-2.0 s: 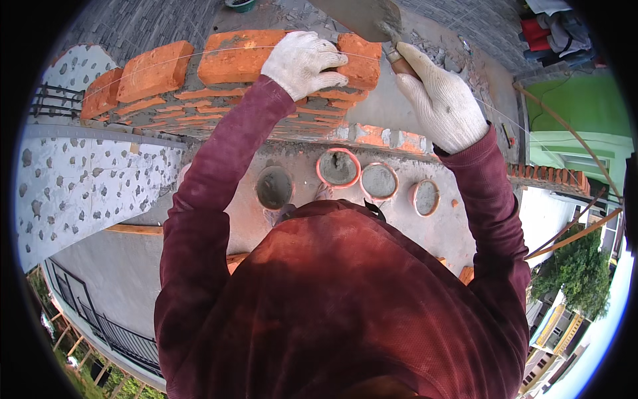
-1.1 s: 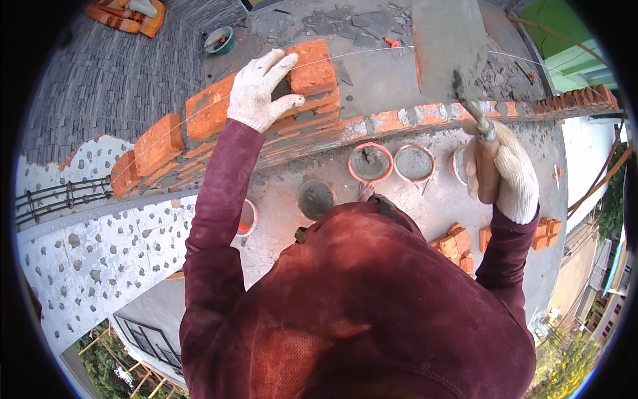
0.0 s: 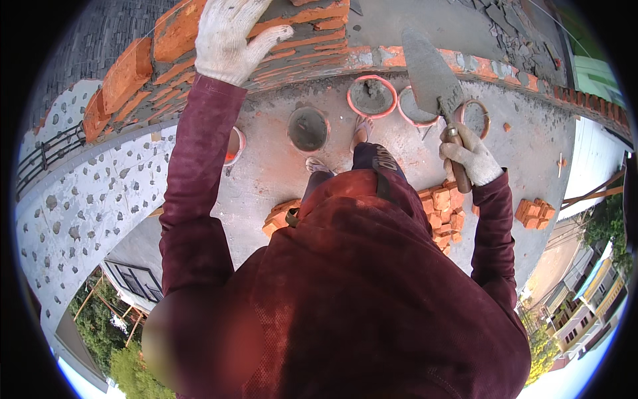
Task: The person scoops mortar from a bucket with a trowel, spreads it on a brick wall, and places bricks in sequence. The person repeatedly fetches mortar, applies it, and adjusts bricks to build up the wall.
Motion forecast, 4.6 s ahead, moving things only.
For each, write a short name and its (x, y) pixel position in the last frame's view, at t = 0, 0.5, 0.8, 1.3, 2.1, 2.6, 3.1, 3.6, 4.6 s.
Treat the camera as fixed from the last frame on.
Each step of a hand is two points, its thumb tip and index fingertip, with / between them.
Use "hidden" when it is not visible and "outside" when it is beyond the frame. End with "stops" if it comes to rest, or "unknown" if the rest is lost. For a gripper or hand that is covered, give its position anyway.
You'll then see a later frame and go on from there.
steel trowel with wooden handle: (439, 88) (402, 132) (393, 89) (392, 93) (369, 105) (392, 119) (375, 78) outside outside
left hand: (290, 31)/outside (329, 226)/(319, 211) (343, 217)/(331, 206) (344, 223)/(335, 212) (334, 222)/(328, 211) (335, 208)/(325, 197) (274, 136)/(295, 123) (239, 68)/(279, 45) (312, 136)/(319, 136)
right hand: (446, 147)/(443, 139) (416, 157)/(418, 149) (403, 105)/(405, 99) (396, 105)/(401, 106) (364, 119)/(366, 118) (401, 148)/(400, 144) (458, 137)/(454, 132) outside outside/(328, 7)

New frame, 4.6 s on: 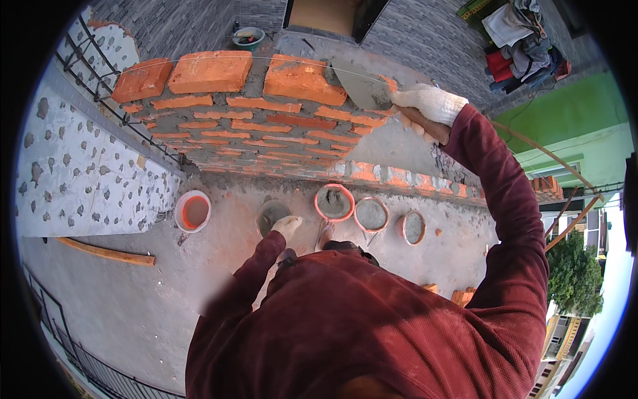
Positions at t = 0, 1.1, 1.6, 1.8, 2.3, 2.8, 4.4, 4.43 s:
steel trowel with wooden handle: (367, 91) (349, 200) (332, 209) (337, 207) (380, 196) (394, 61) (397, 119) (398, 122)
left hand: (300, 218)/(302, 221) (319, 308)/(305, 293) (313, 311)/(300, 297) (309, 309)/(298, 293) (293, 274)/(281, 264) (260, 257)/(248, 254) (233, 199)/(230, 198) (234, 200)/(231, 199)
right hand: (397, 98)/(405, 120) (356, 210)/(358, 209) (335, 221)/(337, 220) (341, 226)/(342, 224) (411, 228)/(410, 223) (443, 100)/(443, 97) (419, 154)/(418, 167) (421, 155)/(420, 167)

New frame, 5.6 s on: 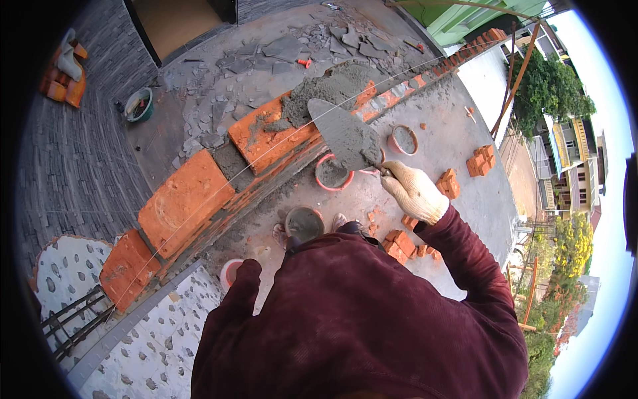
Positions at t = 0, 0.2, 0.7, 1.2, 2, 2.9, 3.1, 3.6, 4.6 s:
steel trowel with wooden handle: (350, 138) (364, 116) (350, 137) (354, 187) (325, 173) (327, 208) (323, 210) (325, 207) (341, 72)
red mortar bucket: (334, 173) (334, 173) (334, 173) (334, 173) (327, 172) (329, 197) stops
left hand: (266, 250)/(265, 250) (256, 256)/(253, 255) (264, 253)/(259, 251) (289, 271)/(281, 268) (322, 199)/(317, 202) (339, 247)/(340, 251) (322, 257)/(317, 253) (313, 278)/(307, 269) (288, 271)/(283, 272)
right hand: (384, 178)/(383, 172) (395, 154)/(395, 149) (368, 179)/(355, 183) (373, 225)/(372, 217) (332, 179)/(332, 179) (330, 224)/(329, 224) (328, 223)/(330, 222) (333, 227)/(334, 225) (432, 92)/(414, 84)

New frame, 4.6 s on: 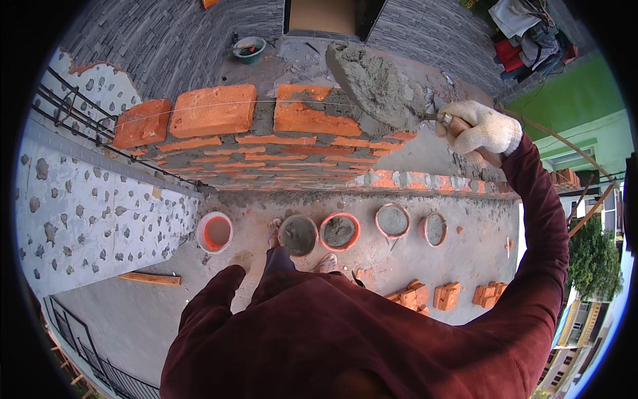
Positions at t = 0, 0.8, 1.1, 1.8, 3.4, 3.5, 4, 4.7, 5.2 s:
steel trowel with wooden handle: (387, 92) (355, 160) (381, 157) (374, 134) (366, 229) (366, 226) (365, 312) (350, 267) (352, 276)
left hand: (254, 254)/(251, 253) (241, 228)/(240, 227) (243, 216)/(242, 215) (245, 229)/(243, 229) (224, 313)/(226, 305) (219, 302)/(220, 297) (210, 296)/(206, 290) (269, 334)/(242, 335) (234, 328)/(246, 313)
right hand: (460, 151)/(447, 138) (374, 219)/(384, 208) (396, 208)/(401, 203) (396, 173)/(404, 176) (366, 254)/(372, 252) (360, 251)/(365, 250) (352, 323)/(354, 325) (363, 286)/(365, 282) (367, 298)/(369, 294)

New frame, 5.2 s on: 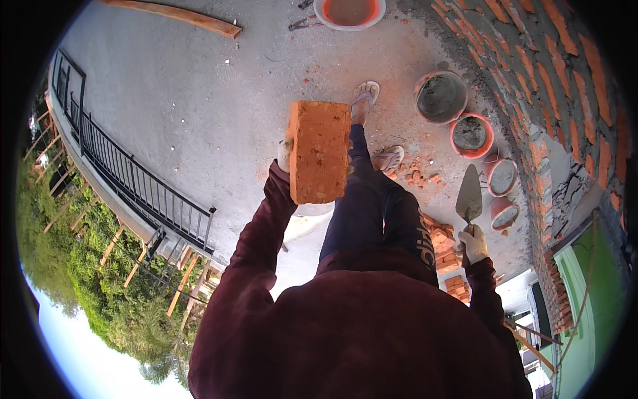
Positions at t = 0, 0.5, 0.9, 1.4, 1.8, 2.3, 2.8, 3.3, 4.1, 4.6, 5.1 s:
steel trowel with wooden handle: (469, 199) (587, 256) (589, 336) hidden (566, 306) (517, 262) (536, 250) (554, 245) (474, 203) (435, 124) (422, 98)
orange clay brick: (319, 152) (624, 226) hidden hidden hidden hidden hidden hidden hidden (387, 150) (299, 99)
right hand: (461, 233)/(465, 232) (553, 284)/(554, 241) (578, 331)/(583, 316) (589, 344)/(601, 318) (566, 293)/(560, 279) (510, 251)/(502, 244) (526, 239)/(518, 240) (542, 237)/(534, 236) (456, 220)/(458, 216) (435, 144)/(436, 139) (413, 106)/(414, 112)

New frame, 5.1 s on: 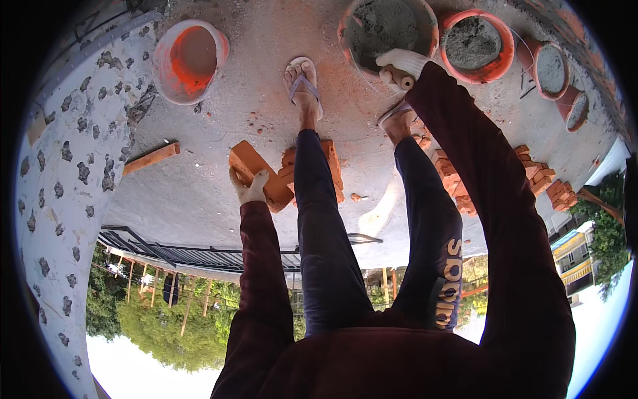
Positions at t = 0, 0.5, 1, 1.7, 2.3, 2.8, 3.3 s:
steel trowel with wooden handle: (384, 55) (420, 30) (404, 16) (370, 231) hidden hidden hidden
dark cement-coated bucket: (388, 32) (388, 32) (391, 33) (438, 384) hidden hidden hidden
orange clay brick: (260, 176) (293, 194) (287, 196) (287, 196) hidden hidden hidden
left hand: (266, 172)/(232, 168) (304, 186)/(281, 209) (367, 63)/(355, 52) (298, 251)/(263, 259) unknown
right hand: (382, 75)/(389, 82) (438, 30)/(430, 17) (425, 31)/(424, 20) (465, 242)/(457, 220) outside unknown

